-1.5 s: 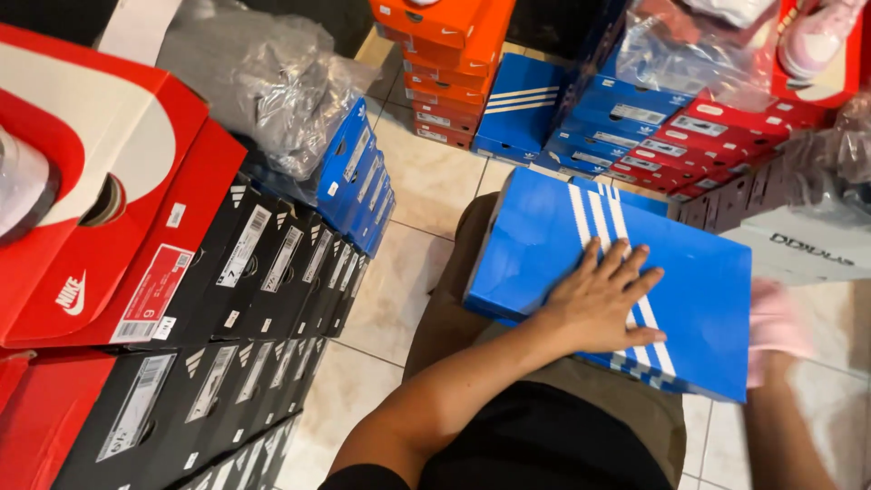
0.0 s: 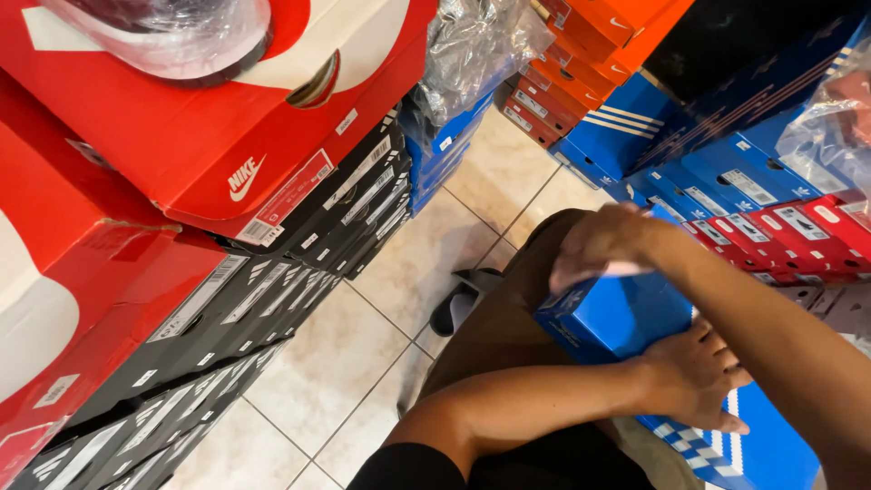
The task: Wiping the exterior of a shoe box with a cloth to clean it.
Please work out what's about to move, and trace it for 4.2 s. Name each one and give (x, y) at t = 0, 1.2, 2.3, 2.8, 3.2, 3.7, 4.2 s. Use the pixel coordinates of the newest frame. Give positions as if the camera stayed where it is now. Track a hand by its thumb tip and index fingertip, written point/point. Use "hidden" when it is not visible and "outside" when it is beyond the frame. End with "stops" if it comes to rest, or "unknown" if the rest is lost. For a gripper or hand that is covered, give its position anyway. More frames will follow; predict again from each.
pink cloth: (585, 272) (733, 293) (815, 319) (792, 303) outside (750, 301) (790, 273)
blue Adidas shoe box: (680, 361) (712, 365) (709, 317) (715, 325) (720, 321) (709, 321) (710, 314)
left hand: (744, 432)/(753, 367) (723, 247)/(690, 217) (720, 210)/(669, 190) (732, 214)/(674, 189) (726, 217)/(672, 187) (724, 267)/(712, 221) (718, 258)/(733, 226)
right hand: (563, 279)/(552, 270) (668, 330)/(680, 299) (778, 325)/(796, 306) (753, 313)/(776, 282) outside (834, 299)/(829, 288) outside

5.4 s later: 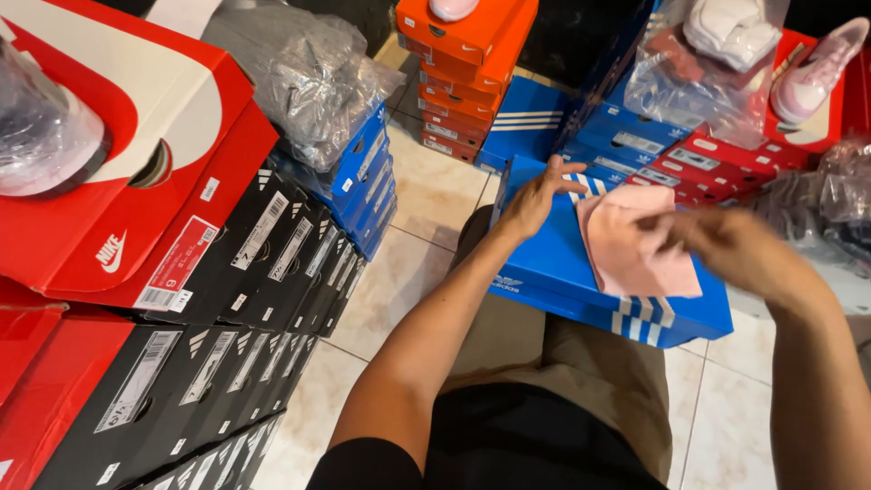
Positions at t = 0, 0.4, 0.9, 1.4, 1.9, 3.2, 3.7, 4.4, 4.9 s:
pink cloth: (631, 242) (584, 222) (662, 245) (518, 242) (674, 283) (643, 227) (557, 209) (593, 218) (669, 245)
left hand: (554, 158)/(588, 170) (545, 150)/(560, 151) (572, 164)/(558, 156) (578, 165)/(553, 164) (601, 198)/(571, 169) (579, 164)/(534, 145) (575, 159)/(536, 144) (585, 202)/(573, 169) (604, 208)/(584, 179)
right hand: (665, 228)/(641, 239) (563, 212)/(587, 185) (642, 229)/(656, 206) (505, 270)/(512, 216) (653, 278)/(650, 232) (630, 213)/(638, 201) (531, 201)/(537, 171) (574, 212)/(589, 185) (644, 230)/(658, 208)

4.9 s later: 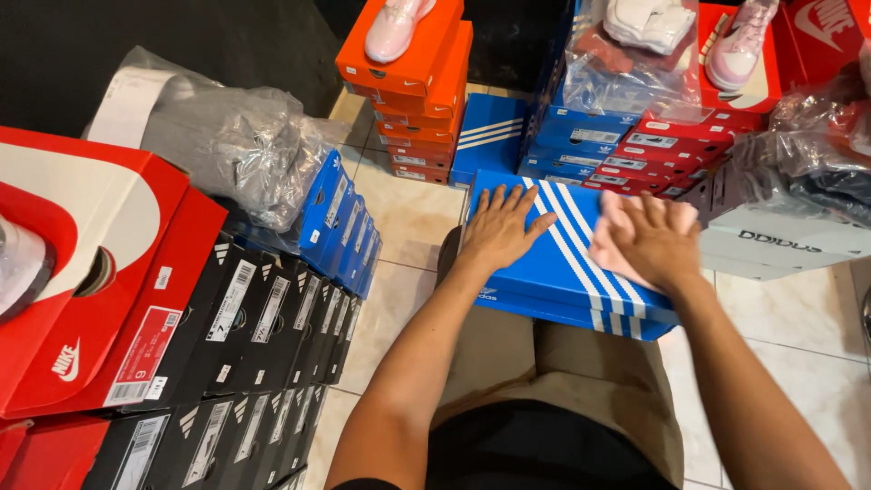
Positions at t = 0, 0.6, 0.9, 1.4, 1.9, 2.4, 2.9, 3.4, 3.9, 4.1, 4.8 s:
pink cloth: (631, 234) (540, 214) (551, 228) (640, 241) (522, 245) (626, 227) (543, 214) (514, 230) (632, 239) (529, 224) (679, 262)
blue Adidas shoe box: (572, 253) (576, 252) (589, 250) (587, 251) (599, 251) (584, 250) (597, 249) (596, 252) (588, 250) (596, 252) (593, 241)
left hand: (553, 214)/(533, 188) (535, 201)/(516, 165) (539, 206)/(525, 173) (535, 191)/(489, 173) (525, 189)/(482, 167) (532, 189)/(484, 167) (521, 186)/(483, 168) (512, 185)/(478, 169) (525, 184)/(480, 168) (499, 179)/(464, 164) (480, 212)/(468, 216)
right hand: (603, 225)/(614, 200) (509, 219)/(514, 189) (540, 224)/(541, 196) (619, 225)/(634, 202) (501, 239)/(499, 208) (601, 215)/(640, 197) (530, 211)/(531, 185) (499, 229)/(500, 196) (601, 228)/(620, 205) (506, 217)/(518, 190) (678, 236)/(661, 243)

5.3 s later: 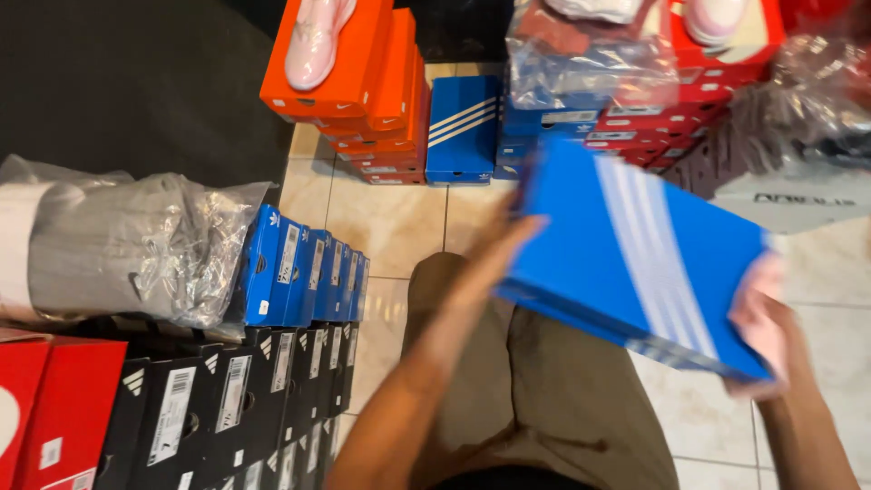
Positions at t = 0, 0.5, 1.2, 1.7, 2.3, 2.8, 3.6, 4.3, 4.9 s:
pink cloth: (759, 320) (704, 264) (654, 215) (597, 191) (553, 189) (551, 188) (513, 195) (483, 206) (499, 191)
blue Adidas shoe box: (640, 259) (705, 262) (586, 205) (584, 190) stops
blue Adidas shoe box: (461, 128) (461, 128) (461, 128) (461, 128) (471, 119) (477, 124) (453, 156) (449, 165) (443, 189)
left hand: (541, 220)/(530, 187) (653, 205)/(658, 216) (540, 210)/(527, 205) (516, 234)/(513, 227) (480, 178)/(470, 180) (470, 180)/(474, 184) (427, 189)/(421, 193) (423, 197)/(422, 218) (419, 213)/(435, 231)

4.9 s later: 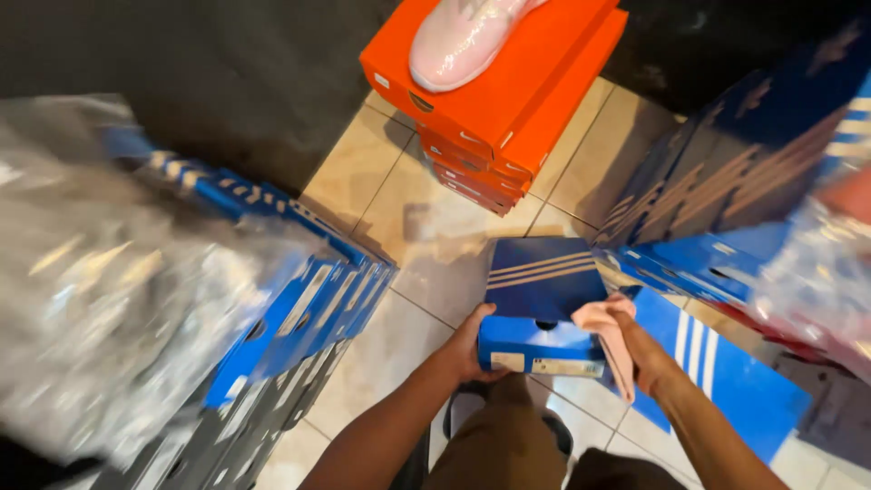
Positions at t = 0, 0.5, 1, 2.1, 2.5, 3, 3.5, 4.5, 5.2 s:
pink cloth: (610, 335) (655, 438) outside outside outside outside outside outside outside
blue Adidas shoe box: (544, 302) (557, 366) outside outside outside outside outside outside outside
left hand: (496, 305)/(503, 330) (464, 386)/(469, 385) outside outside/(432, 472) outside outside outside outside outside
right hand: (609, 302)/(599, 311) (663, 397)/(653, 411) outside outside outside outside outside outside outside

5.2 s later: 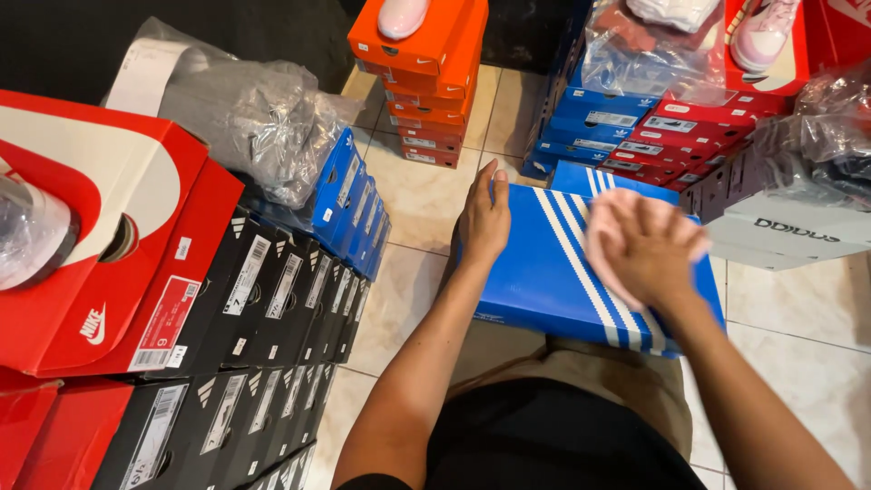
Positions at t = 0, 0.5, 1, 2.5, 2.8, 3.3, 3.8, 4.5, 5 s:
pink cloth: (633, 242) (533, 246) (674, 272) (517, 281) (640, 291) (528, 279) (633, 217) (512, 217) (661, 265)
left hand: (501, 172)/(497, 161) (498, 178)/(494, 165) (524, 185)/(497, 169) (514, 168)/(501, 177) (527, 178)/(506, 176) (525, 173)/(508, 175) (556, 211)/(519, 174) (582, 270)/(539, 206) (589, 266)/(548, 205)
right hand: (597, 237)/(607, 207) (503, 245)/(500, 215) (651, 258)/(634, 228) (493, 310)/(486, 251) (624, 340)/(603, 271) (513, 313)/(498, 251) (607, 191)/(617, 186) (505, 237)/(498, 203) (623, 253)/(637, 223)

